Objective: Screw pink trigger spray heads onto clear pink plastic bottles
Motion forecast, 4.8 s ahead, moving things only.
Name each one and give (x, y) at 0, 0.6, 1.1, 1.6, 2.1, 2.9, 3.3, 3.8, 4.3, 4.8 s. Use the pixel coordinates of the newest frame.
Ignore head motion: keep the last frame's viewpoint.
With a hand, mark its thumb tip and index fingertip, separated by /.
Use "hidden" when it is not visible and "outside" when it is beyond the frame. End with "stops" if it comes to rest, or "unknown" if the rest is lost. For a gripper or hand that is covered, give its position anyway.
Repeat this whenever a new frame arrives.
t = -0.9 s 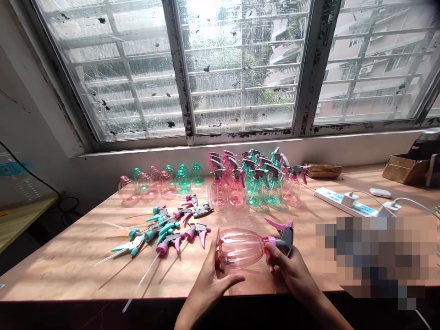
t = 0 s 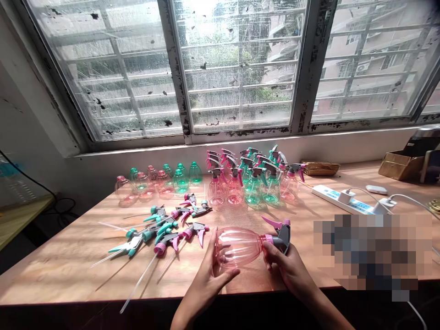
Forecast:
left hand: (235, 266)/(216, 227) (235, 265)/(213, 226) (235, 263)/(215, 227) (235, 264)/(218, 231) (236, 266)/(218, 230) (237, 266)/(219, 228) (235, 266)/(219, 230) (228, 261)/(213, 228) (235, 269)/(214, 229) (234, 266)/(214, 228)

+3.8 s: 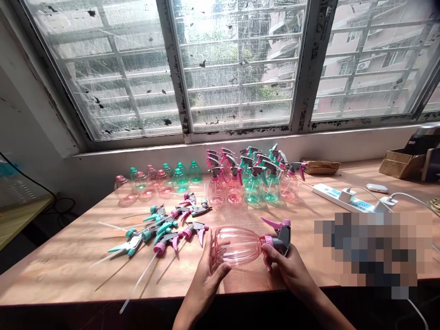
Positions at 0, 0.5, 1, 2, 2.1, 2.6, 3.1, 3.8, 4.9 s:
left hand: (228, 260)/(212, 227) (235, 269)/(214, 228) (234, 265)/(214, 227) (237, 270)/(219, 228) (236, 268)/(216, 226) stops

